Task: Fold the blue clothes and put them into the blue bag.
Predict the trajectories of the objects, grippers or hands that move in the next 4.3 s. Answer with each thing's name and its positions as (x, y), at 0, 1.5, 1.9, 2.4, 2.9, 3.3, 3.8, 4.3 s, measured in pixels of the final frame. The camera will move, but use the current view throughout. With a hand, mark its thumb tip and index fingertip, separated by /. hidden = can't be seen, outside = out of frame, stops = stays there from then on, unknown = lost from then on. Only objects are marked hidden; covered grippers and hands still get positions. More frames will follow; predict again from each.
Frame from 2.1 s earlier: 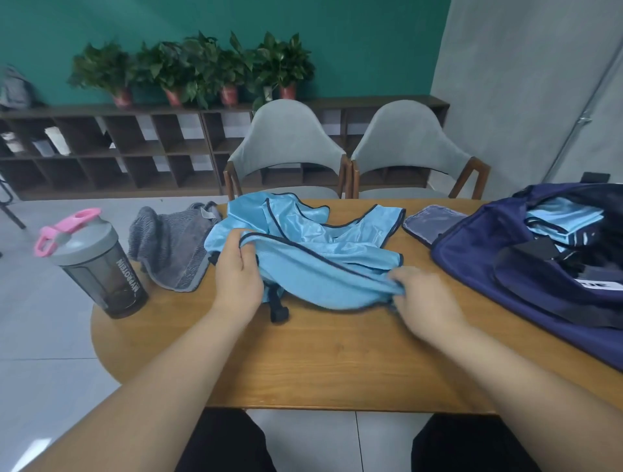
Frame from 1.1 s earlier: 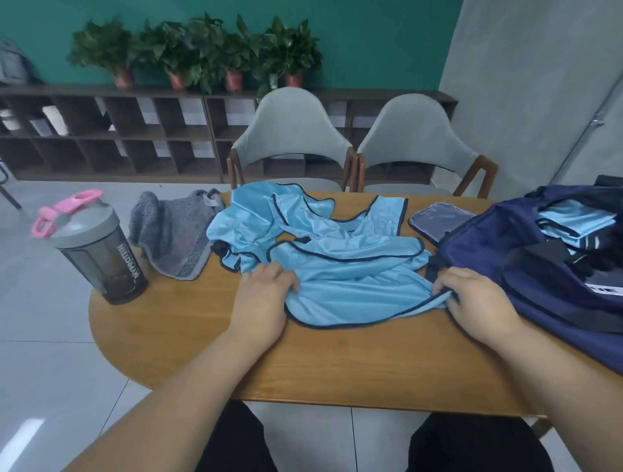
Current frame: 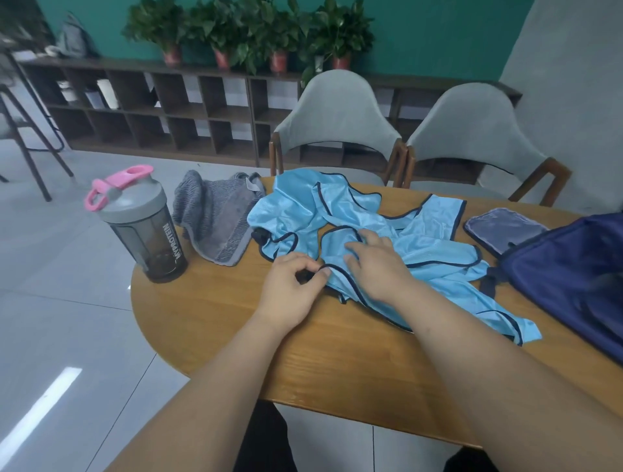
light blue sports vest with black trim: (414, 261) (416, 267) (417, 267) (419, 269) (405, 275) (408, 274) (415, 280) (420, 277)
left hand: (330, 270)/(326, 278) (324, 267)/(318, 265) (322, 266)/(316, 265) (321, 269)/(316, 262) (321, 266)/(323, 261) (325, 268)/(328, 268) (324, 270)/(326, 269) (321, 268)/(321, 266)
right hand: (348, 255)/(348, 244) (354, 271)/(341, 261) (356, 273)/(348, 242) (352, 281)/(336, 265) (471, 276)/(467, 259) (464, 266)/(465, 263) (516, 311)/(509, 310) (520, 337)/(516, 325)

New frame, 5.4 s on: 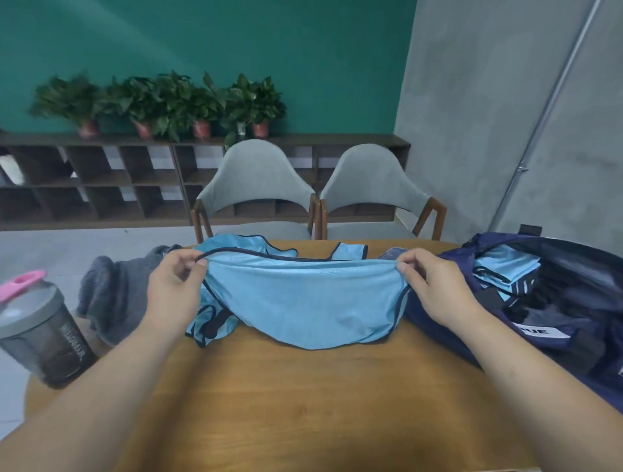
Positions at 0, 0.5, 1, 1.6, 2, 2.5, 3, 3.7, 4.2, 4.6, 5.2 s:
light blue sports vest with black trim: (307, 295) (307, 299) (313, 261) (308, 193) (317, 168) (300, 202) (317, 179) (313, 163) (311, 178) (304, 131) (298, 252)
left hand: (203, 259)/(205, 255) (216, 257)/(212, 254) (198, 214)/(219, 209) (166, 95)/(182, 97) (156, 36)/(156, 31) (143, 23)/(150, 28) (140, 31)/(148, 37) outside (141, 4)/outside (174, 22)/(184, 20) (207, 275)/(213, 267)
right hand: (400, 267)/(398, 267) (398, 270)/(391, 252) (410, 222)/(404, 210) (439, 110)/(431, 110) (476, 13)/(474, 21) (445, 70)/(449, 72) (472, 42)/(469, 46) outside (493, 21)/(492, 12) (458, 60)/(459, 49) (404, 273)/(401, 267)

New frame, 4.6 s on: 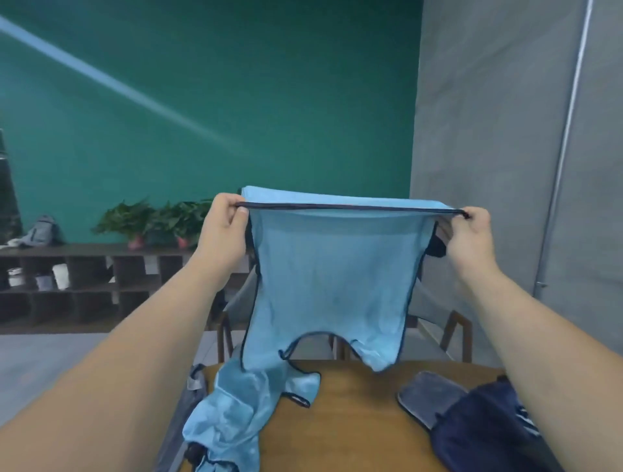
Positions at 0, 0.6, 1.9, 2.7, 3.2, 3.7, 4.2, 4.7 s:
light blue sports vest with black trim: (333, 277) (327, 388) (334, 458) outside outside outside outside outside
left hand: (240, 208)/(247, 205) (235, 414)/(243, 406) outside (249, 445)/(239, 432) outside outside (245, 466)/(252, 439) outside
right hand: (456, 222)/(455, 214) (440, 415)/(436, 407) outside (412, 450)/(418, 432) outside outside/(432, 462) outside/(426, 458) outside/(439, 466)

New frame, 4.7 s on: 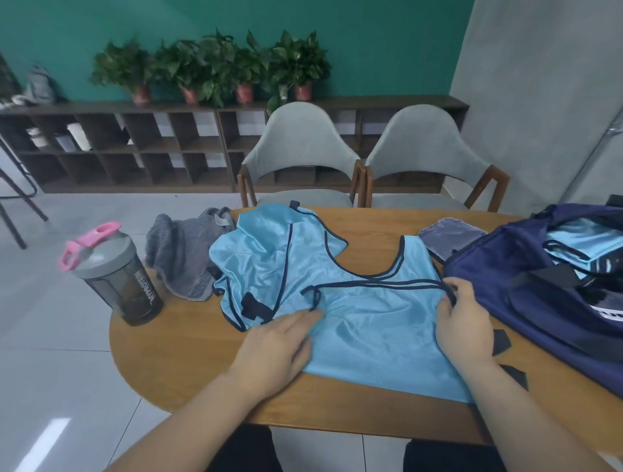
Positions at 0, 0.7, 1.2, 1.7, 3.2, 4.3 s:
light blue sports vest with black trim: (370, 316) (370, 324) (355, 363) (362, 362) (342, 358) (344, 357)
left hand: (307, 339)/(319, 311) (288, 287)/(296, 266) (273, 337)/(271, 312) (319, 311)/(308, 287) (278, 268)/(278, 255) (268, 244)/(259, 245)
right hand: (447, 298)/(450, 283) (463, 285)/(455, 268) (437, 323)/(429, 305) (408, 296)/(404, 273) (396, 286)/(399, 270) (395, 287)/(399, 271)

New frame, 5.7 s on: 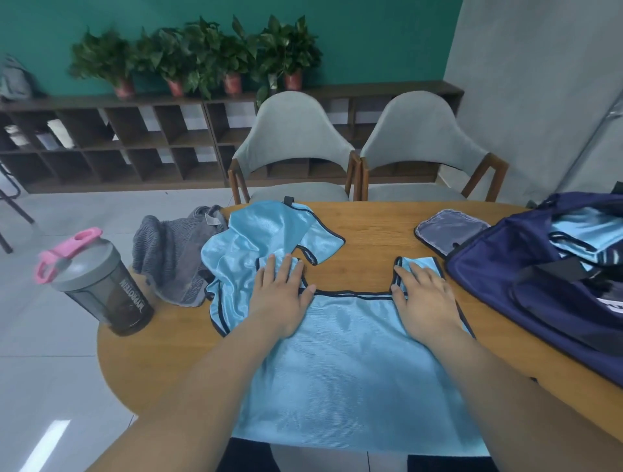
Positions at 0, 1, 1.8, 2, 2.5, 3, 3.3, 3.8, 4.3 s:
light blue sports vest with black trim: (355, 362) (360, 357) (360, 354) (360, 354) (360, 354) (360, 352) (354, 333) (352, 325) (356, 324)
left hand: (312, 283)/(299, 258) (272, 295)/(269, 292) (274, 302)/(268, 300) (272, 297)/(266, 295) (260, 287)/(260, 284) (260, 294)/(271, 292) (268, 276)/(275, 267) (260, 285)/(265, 260) (340, 313)/(327, 283)
right hand: (396, 285)/(399, 267) (433, 304)/(433, 297) (436, 295)/(437, 284) (435, 293)/(438, 280) (439, 292)/(452, 292) (467, 292)/(443, 292) (441, 282)/(426, 272) (440, 282)/(426, 253) (375, 308)/(375, 280)

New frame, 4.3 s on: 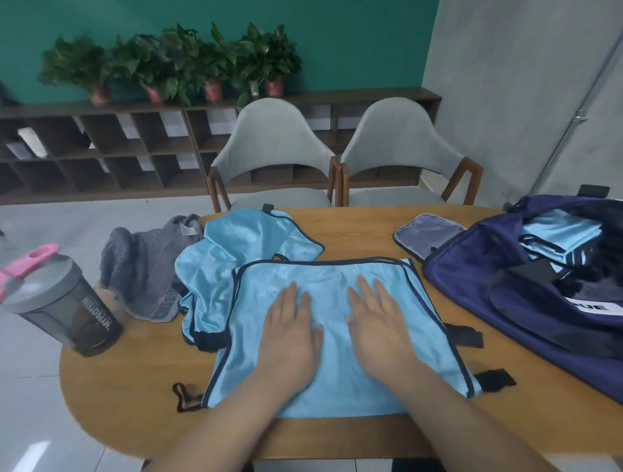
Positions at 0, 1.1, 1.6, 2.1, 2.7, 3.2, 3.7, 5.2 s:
light blue sports vest with black trim: (334, 334) (333, 346) (337, 355) (327, 349) (327, 352) (341, 355) (320, 347) (359, 343)
left hand: (317, 323)/(304, 292) (283, 362)/(272, 320) (299, 362)/(291, 319) (453, 434)/(445, 403) (459, 437)/(472, 436) (471, 420)/(481, 403) (369, 359)/(360, 358) (272, 322)/(273, 310)
right hand: (352, 316)/(353, 288) (388, 354)/(398, 318) (401, 343)/(406, 314) (431, 309)/(410, 288) (425, 295)/(415, 274) (441, 287)/(450, 288) (431, 260)/(433, 259) (382, 308)/(385, 305)

